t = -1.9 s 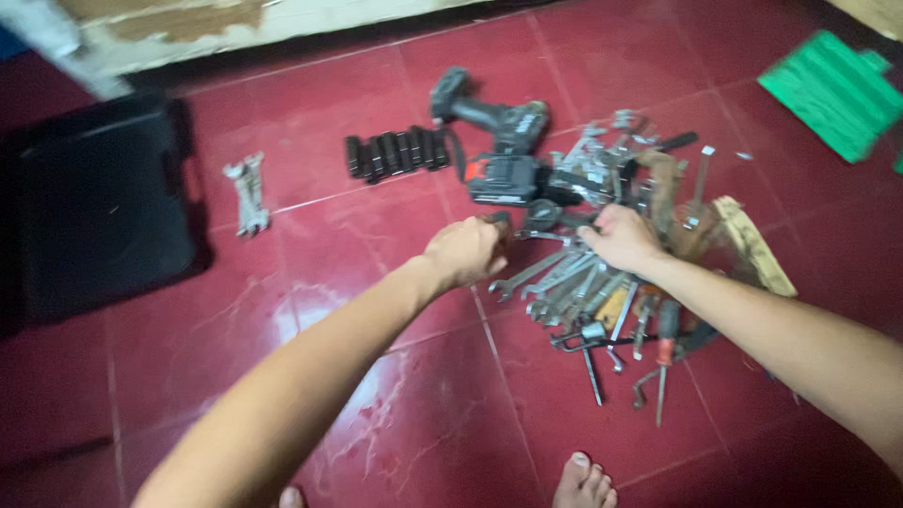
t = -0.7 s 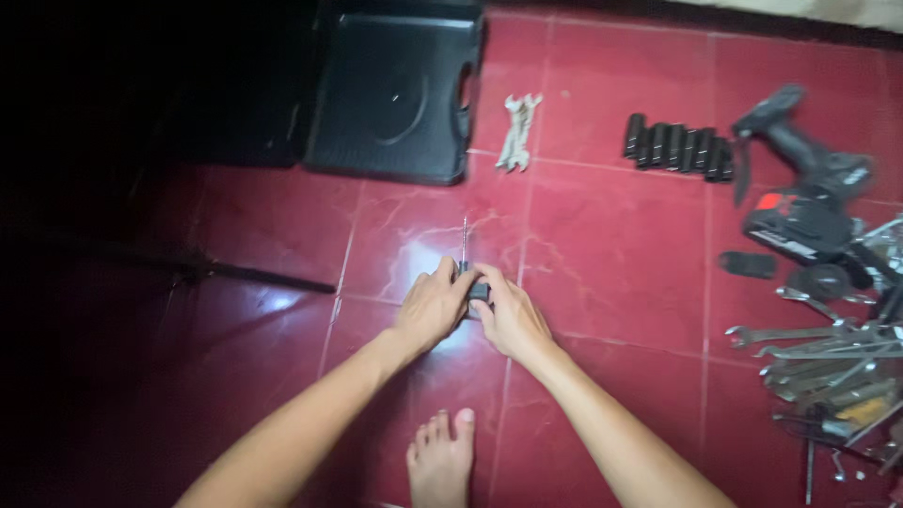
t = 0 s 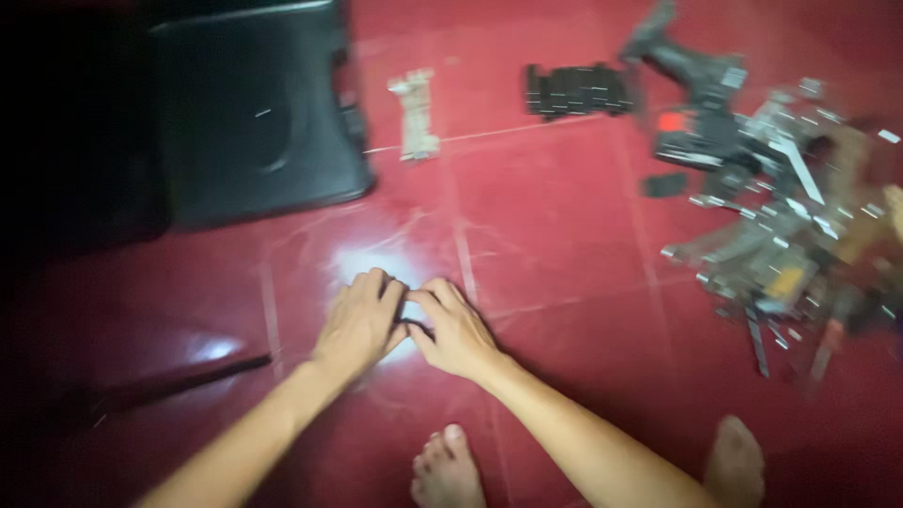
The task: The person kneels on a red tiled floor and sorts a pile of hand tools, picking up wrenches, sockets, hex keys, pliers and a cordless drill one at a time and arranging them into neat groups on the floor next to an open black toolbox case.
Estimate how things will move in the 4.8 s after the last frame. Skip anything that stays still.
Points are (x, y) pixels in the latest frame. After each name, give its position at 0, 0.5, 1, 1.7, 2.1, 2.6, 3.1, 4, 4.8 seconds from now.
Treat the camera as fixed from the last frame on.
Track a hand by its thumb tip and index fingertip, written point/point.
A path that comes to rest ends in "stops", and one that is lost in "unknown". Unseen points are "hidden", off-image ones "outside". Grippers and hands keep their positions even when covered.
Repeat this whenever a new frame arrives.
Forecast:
black T-handle tool: (371, 321) (358, 316) (345, 312) stops
black deep socket: hidden hidden (831, 162) (831, 162) (831, 162) (831, 162) (777, 158) (526, 118) (515, 89)
left hand: (404, 331)/(400, 293) (678, 250)/(685, 223) (745, 246)/(756, 221) (740, 256)/(757, 239) (749, 258)/(769, 240) (755, 256)/(763, 235) (704, 227)/(705, 211) (540, 139)/(534, 82) (521, 110)/(533, 50)
right hand: (411, 329)/(407, 297) (690, 244)/(706, 223) (840, 206)/(853, 189) (851, 219)/(851, 206) (821, 237)/(810, 219) (839, 225)/(835, 216) (767, 179)/(773, 151) (537, 132)/(537, 102) (536, 136)/(542, 122)

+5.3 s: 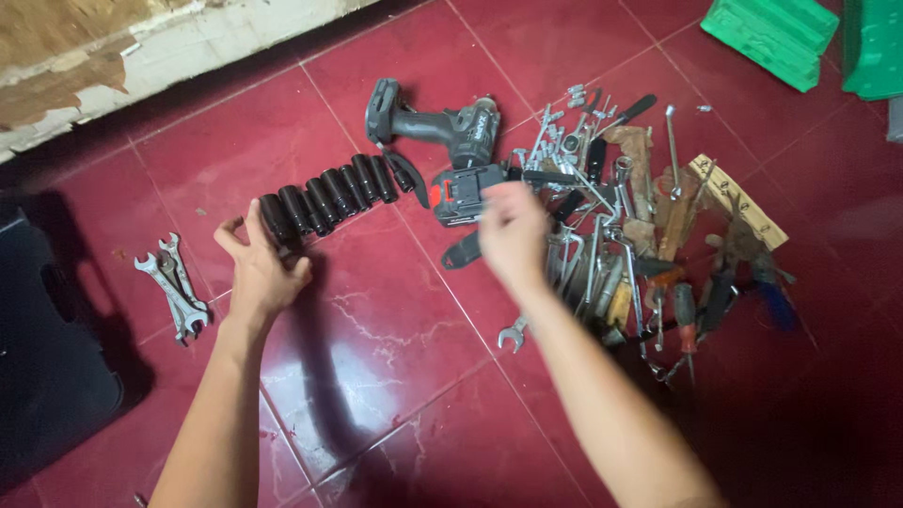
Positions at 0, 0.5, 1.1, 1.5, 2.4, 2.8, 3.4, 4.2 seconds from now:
black deep socket: (567, 206) (562, 203) (459, 213) (310, 254) (268, 230) (261, 233) (272, 229) (272, 229)
left hand: (300, 264)/(246, 201) (388, 273)/(340, 209) (464, 276)/(441, 193) (327, 284)/(282, 231) (281, 251)/(240, 196) (291, 265)/(226, 213) (430, 251)/(408, 230) (509, 274)/(502, 260)
right hand: (493, 209)/(490, 198) (553, 219)/(597, 187) (470, 230)/(464, 197) (328, 284)/(319, 255) (282, 281)/(261, 246) (350, 281)/(339, 251) (500, 249)/(499, 243) (569, 203)/(569, 196)

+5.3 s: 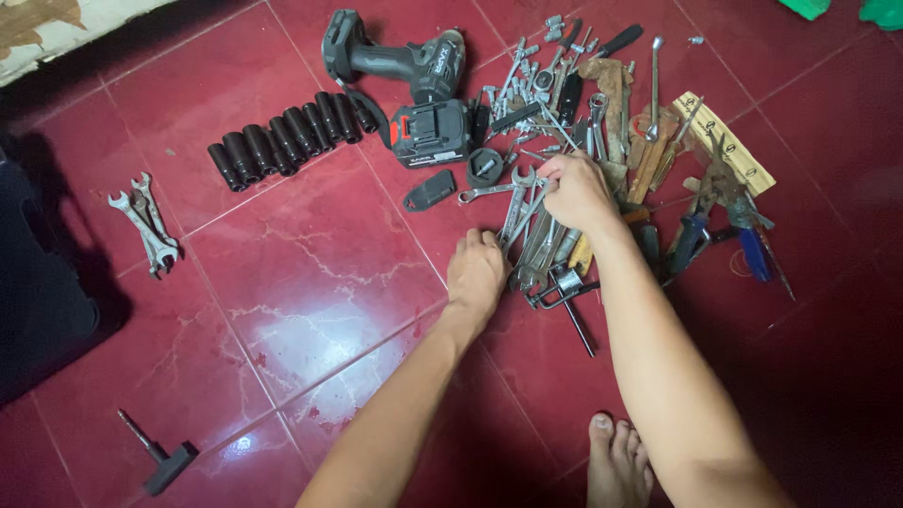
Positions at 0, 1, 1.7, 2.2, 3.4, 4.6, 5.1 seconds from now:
small open-end wrench: hidden (481, 268) (484, 256) (395, 231) (105, 218) (76, 227) (83, 251)
large silver open-end wrench: (514, 214) (514, 214) (539, 187) (394, 197) (194, 224) (151, 209) (153, 214)
long silver hex key: (528, 216) (520, 237) (498, 272) stops
left hand: (497, 259)/(487, 244) (469, 277)/(469, 263) (471, 250)/(472, 238) (394, 232)/(400, 231) (116, 226)/(110, 222) (114, 242)/(104, 233) (390, 284)/(389, 269)
right hand: (556, 183)/(546, 174) (556, 168)/(557, 159) (545, 152)/(560, 131) (396, 203)/(392, 202) (190, 252)/(190, 234) (148, 251)/(146, 230) (418, 264)/(427, 259)

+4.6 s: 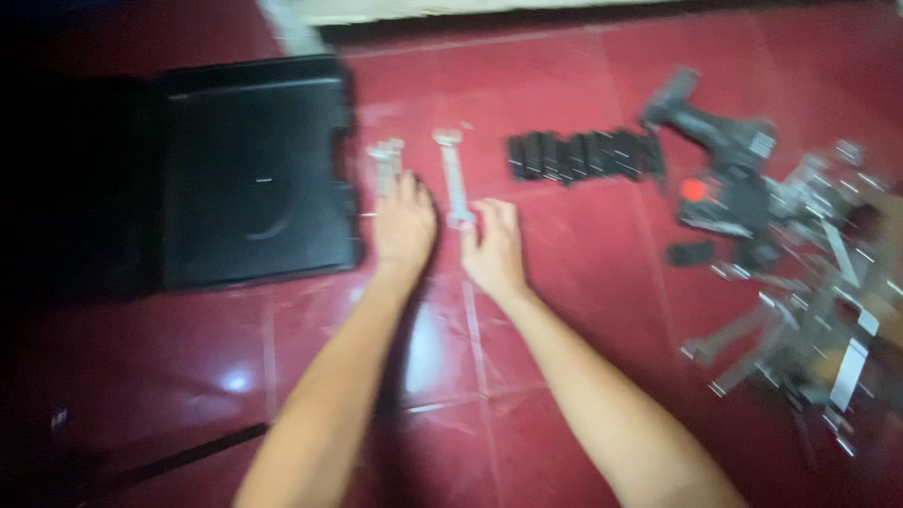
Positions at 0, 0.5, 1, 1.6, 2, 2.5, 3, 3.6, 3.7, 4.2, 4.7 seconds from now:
small open-end wrench: (384, 168) (379, 189) stops
large silver open-end wrench: (731, 330) (723, 330) (714, 330) (654, 248) (499, 215) (445, 179) stops
long silver hex key: (748, 361) (748, 361) (748, 361) (748, 361) (748, 361) (748, 361) (748, 361) (745, 375) (745, 377) (786, 317) (671, 229)
left hand: (421, 196)/(413, 184) (665, 340)/(664, 325) (671, 381)/(672, 365) (634, 309)/(629, 303) (498, 270)/(495, 265) (441, 221)/(435, 216) (461, 225)/(452, 209) (706, 352)/(701, 341) (724, 396)/(712, 376) (739, 356)/(747, 340) (645, 288)/(655, 276)
right hand: (467, 221)/(475, 202) (709, 335)/(723, 335) (689, 350)/(751, 347) (646, 305)/(657, 281) (509, 280)/(505, 267) (454, 225)/(454, 214) (484, 238)/(491, 222) (736, 325)/(739, 316) (766, 330)/(784, 320) (814, 281)/(801, 273) (659, 247)/(658, 238)

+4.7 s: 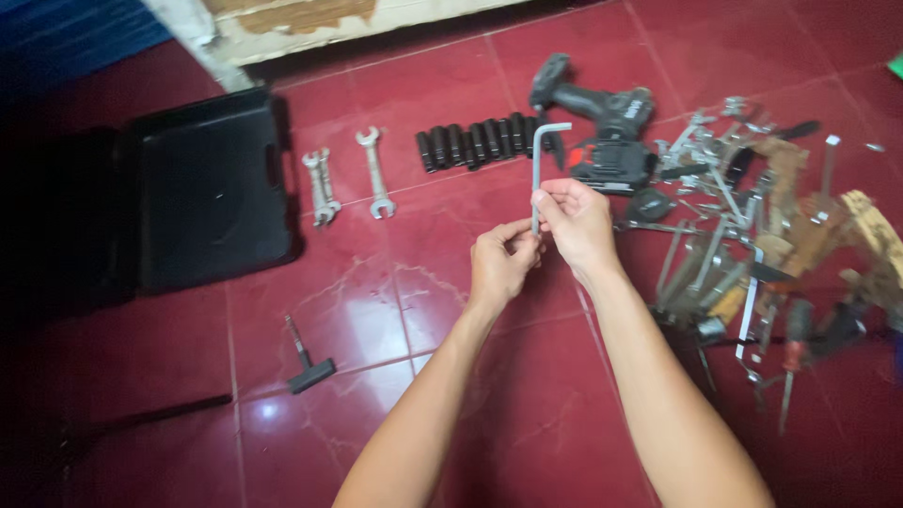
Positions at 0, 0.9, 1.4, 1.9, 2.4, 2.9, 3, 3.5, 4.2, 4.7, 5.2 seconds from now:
long silver hex key: (536, 176) (451, 278) (480, 314) (480, 303) stops
long silver hex key: (669, 258) (669, 258) (669, 258) (641, 220) (483, 283) (477, 304) (475, 305) (486, 302) stops
long silver hex key: (710, 254) (710, 254) (710, 254) (710, 254) (710, 254) (710, 254) (710, 254) (710, 254) (714, 233) (540, 213) (493, 294)
left hand: (532, 233)/(542, 223) (465, 297)/(448, 291) (512, 286)/(493, 272) (559, 265)/(558, 265) (468, 256)/(465, 251) (472, 276)/(470, 250) (472, 274)/(469, 253) (488, 275)/(482, 250) (554, 255)/(551, 244) (547, 226)/(545, 211) (473, 275)/(467, 258)
right hand: (536, 196)/(539, 190) (460, 311)/(457, 298) (607, 262)/(614, 257) (629, 239)/(638, 241) (488, 309)/(496, 305) (486, 316)/(482, 300) (486, 317)/(483, 298) (566, 269)/(571, 263) (697, 257)/(697, 260) (543, 271)/(548, 259) (498, 319)/(503, 312)

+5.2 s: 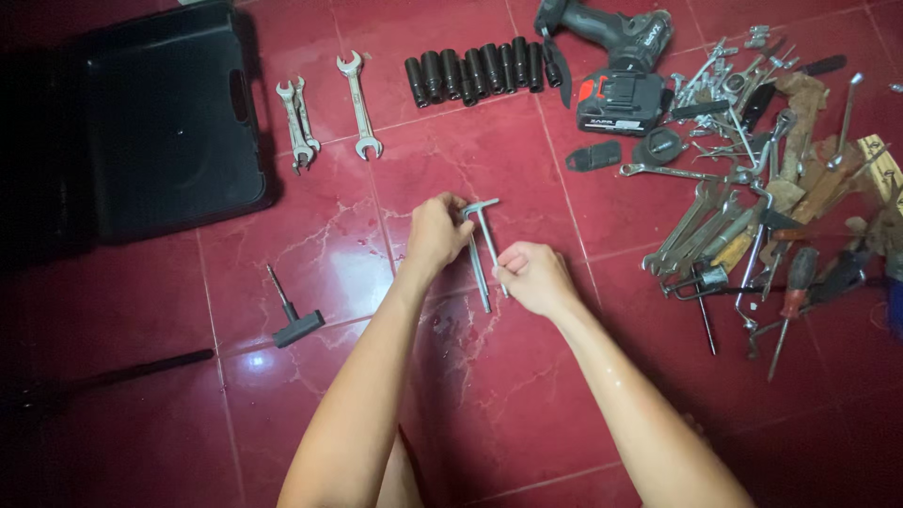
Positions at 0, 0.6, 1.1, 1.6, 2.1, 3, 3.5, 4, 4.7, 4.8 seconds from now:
chrome offset ring wrench: (752, 261) (752, 261) (756, 266) (760, 270) (757, 244) (696, 250) (774, 215) (611, 199) (409, 269) (408, 267)
left hand: (470, 223)/(462, 204) (484, 219)/(479, 195) (558, 213)/(551, 183) (591, 227)/(588, 209) (590, 238)/(589, 221) (638, 279)/(638, 256) (645, 284)/(650, 266) (613, 210)/(618, 215) (402, 267)/(396, 269) (402, 265)/(394, 264)
right hand: (497, 270)/(502, 263) (503, 268)/(505, 255) (719, 217)/(724, 217) (764, 196)/(791, 186) (750, 187)/(750, 177) (699, 187)/(697, 179) (815, 153)/(789, 151) (670, 131)/(638, 123) (396, 256)/(404, 255) (398, 250)/(406, 248)

